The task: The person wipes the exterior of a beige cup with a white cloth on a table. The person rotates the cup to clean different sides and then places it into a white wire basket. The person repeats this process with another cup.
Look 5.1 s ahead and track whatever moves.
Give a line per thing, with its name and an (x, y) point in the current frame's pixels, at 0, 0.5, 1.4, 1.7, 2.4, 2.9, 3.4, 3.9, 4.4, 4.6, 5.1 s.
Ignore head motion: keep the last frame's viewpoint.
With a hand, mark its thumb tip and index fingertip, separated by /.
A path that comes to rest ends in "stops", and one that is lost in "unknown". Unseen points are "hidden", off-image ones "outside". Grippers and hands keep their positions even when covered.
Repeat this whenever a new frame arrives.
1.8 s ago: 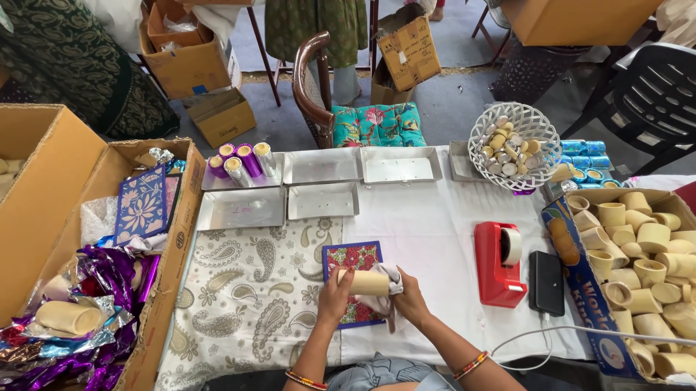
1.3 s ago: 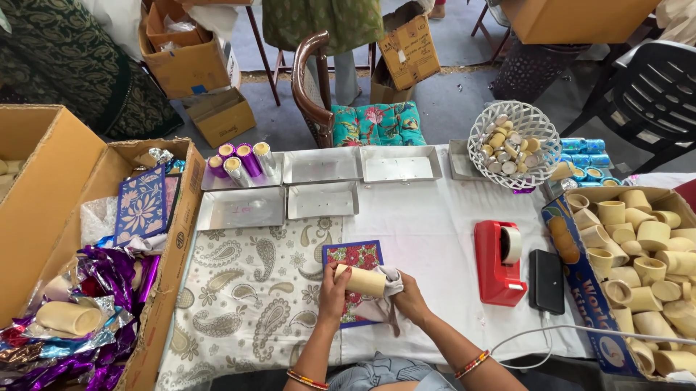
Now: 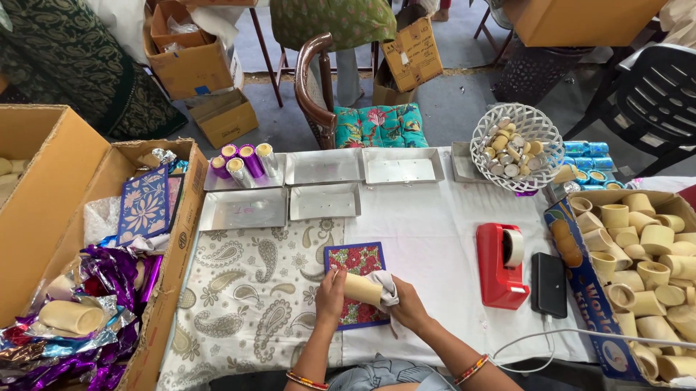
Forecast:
beige cylindrical cup: (361, 289) (362, 283) (362, 276) (350, 276) (370, 278) (363, 269) (357, 288) (361, 282) (361, 286) (354, 282) (353, 283)
white cloth: (385, 289) (382, 290) (388, 283) (374, 275) (390, 289) (383, 268) (361, 288) (392, 259) (363, 275) stops
left hand: (343, 269)/(345, 276) (341, 269)/(348, 271) (364, 274)/(351, 271) (352, 269)/(346, 269) (360, 274)/(351, 268) (377, 291)/(364, 273) (352, 273)/(369, 272) (360, 269)/(363, 266) (353, 271)/(366, 270) (342, 268)/(359, 263) (342, 272)/(360, 265)
right hand: (379, 299)/(372, 281) (378, 287)/(372, 272) (386, 272)/(388, 264) (368, 297)/(371, 275) (379, 272)/(370, 270) (371, 287)/(362, 272) (356, 306)/(355, 278) (381, 277)/(378, 258) (372, 284)/(358, 253) (378, 298)/(361, 273) (375, 300)/(363, 278)

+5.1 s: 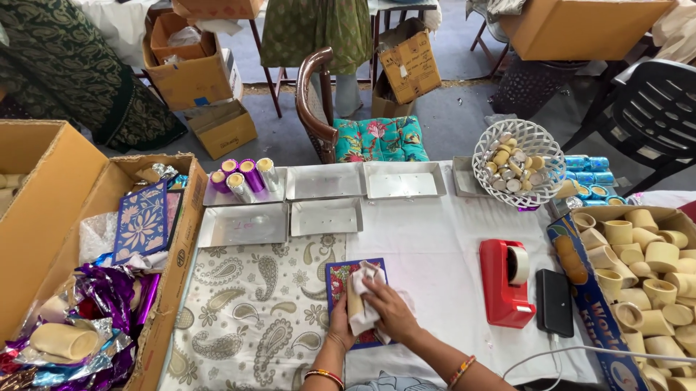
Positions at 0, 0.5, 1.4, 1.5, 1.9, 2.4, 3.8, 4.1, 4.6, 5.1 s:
white cloth: (369, 295) (368, 288) (371, 301) (371, 294) (379, 307) (379, 307) (374, 293) (373, 311) (377, 308) (377, 302)
left hand: (345, 287)/(363, 281) (351, 289)/(365, 286) stops
right hand: (378, 317)/(365, 295) (376, 305)/(367, 283) (367, 319)/(354, 306) (378, 304)/(363, 285) (378, 344)/(363, 336) (376, 342)/(363, 332) (381, 300)/(374, 280) (364, 340)/(352, 331) (373, 330)/(354, 322) (371, 327)/(359, 306)

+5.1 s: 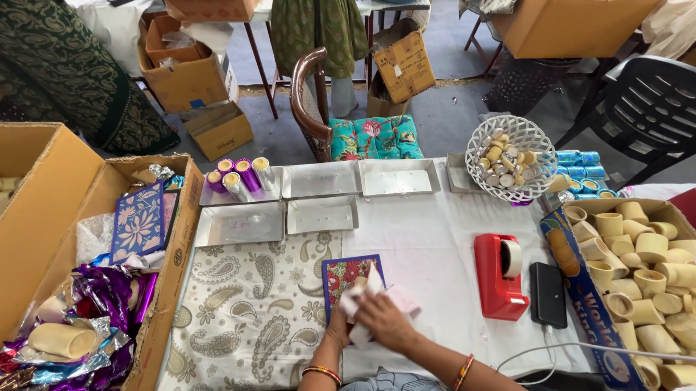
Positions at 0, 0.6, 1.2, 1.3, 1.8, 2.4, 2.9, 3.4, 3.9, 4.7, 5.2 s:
white cloth: (375, 299) (376, 298) (374, 302) (373, 302) (376, 304) (372, 304) (370, 309) (351, 306) (351, 304) (350, 315) (350, 318)
left hand: (347, 291)/(364, 287) (347, 287)/(366, 287) (347, 290)/(366, 292) (347, 288)/(364, 290) (346, 285)/(360, 284) (346, 285)/(368, 289) (342, 285)/(360, 286) (347, 289)/(357, 286) (346, 292)/(355, 290) (336, 285)/(362, 290) (331, 287)/(356, 283)
right hand: (370, 323)/(357, 302) (368, 321)/(353, 306) (365, 321)/(351, 313) (366, 329)/(352, 319) (367, 331)/(355, 321) (366, 328)/(357, 322) (363, 337)/(347, 315) (359, 302)/(352, 286) (357, 301)/(346, 288) (353, 315)/(344, 299) (354, 323)/(343, 307)

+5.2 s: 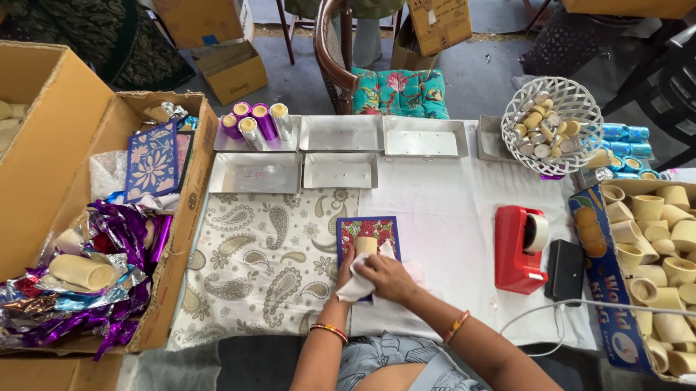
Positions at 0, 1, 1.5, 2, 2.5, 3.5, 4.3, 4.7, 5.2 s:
beige cylindrical cup: (364, 254) (368, 256) (367, 255) (365, 257) (365, 269) (367, 273) (367, 257) (367, 268) (369, 265)
white cloth: (362, 277) (365, 281) (364, 278) (364, 270) (367, 263) (369, 261) (374, 277) (370, 254) (368, 265)
right hand: (365, 283)/(356, 266) (368, 281)/(363, 265) (367, 281)/(360, 266) (367, 270)/(363, 254) (372, 263)/(368, 244) (377, 267)/(369, 247) (376, 282)/(366, 262) (371, 257)/(369, 240) (376, 268)/(368, 251)

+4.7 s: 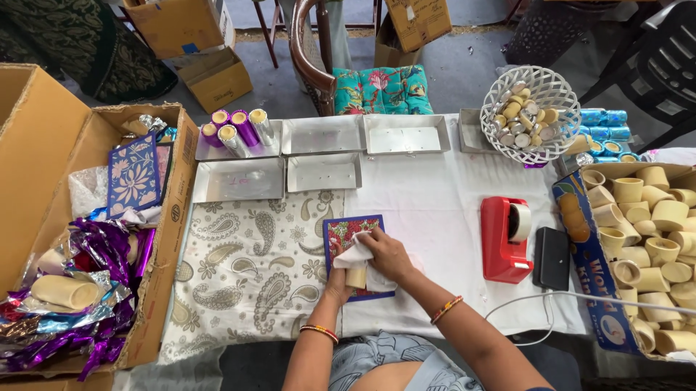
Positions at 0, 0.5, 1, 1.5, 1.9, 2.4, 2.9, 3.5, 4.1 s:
white cloth: (358, 253) (356, 264) (352, 269) (357, 283) (360, 275) (358, 266) (375, 263) (363, 271) (365, 247)
left hand: (336, 246)/(362, 247) (335, 245)/(357, 244) (331, 244)/(358, 242) (332, 246)/(364, 248) (333, 245)/(359, 246) (348, 247)/(358, 248) (345, 247)/(362, 246) (349, 248)/(356, 243) (351, 249)/(361, 246)
right hand: (359, 256)/(355, 240) (364, 267)/(355, 250) (358, 275)/(348, 261) (361, 288)/(350, 273) (360, 274)/(357, 261) (360, 269)/(358, 250) (380, 258)/(377, 237) (367, 274)/(358, 254) (367, 247)/(362, 227)

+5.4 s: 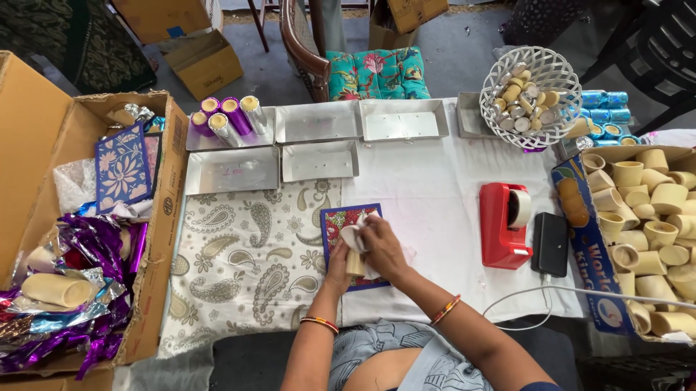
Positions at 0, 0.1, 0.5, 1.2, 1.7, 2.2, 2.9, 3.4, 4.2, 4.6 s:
white cloth: (359, 236) (362, 237) (370, 238) (372, 243) (374, 238) (369, 228) (375, 246) (380, 258) (382, 243) (379, 257)
left hand: (347, 237)/(355, 231) (349, 239)/(358, 235) (345, 238)/(359, 233) (344, 237)/(354, 232) (344, 236)/(356, 231) (344, 238)/(355, 233) (346, 237)/(360, 235) (369, 262)/(355, 226) (337, 243)/(354, 256) (338, 242)/(355, 259)
right hand: (366, 244)/(361, 227) (356, 256)/(347, 242) (354, 249)/(355, 240) (353, 266)/(349, 258) (351, 255)/(352, 243) (352, 243)/(351, 236) (351, 267)/(353, 244) (365, 232)/(368, 228) (394, 207)/(382, 205) (380, 245)/(361, 232)

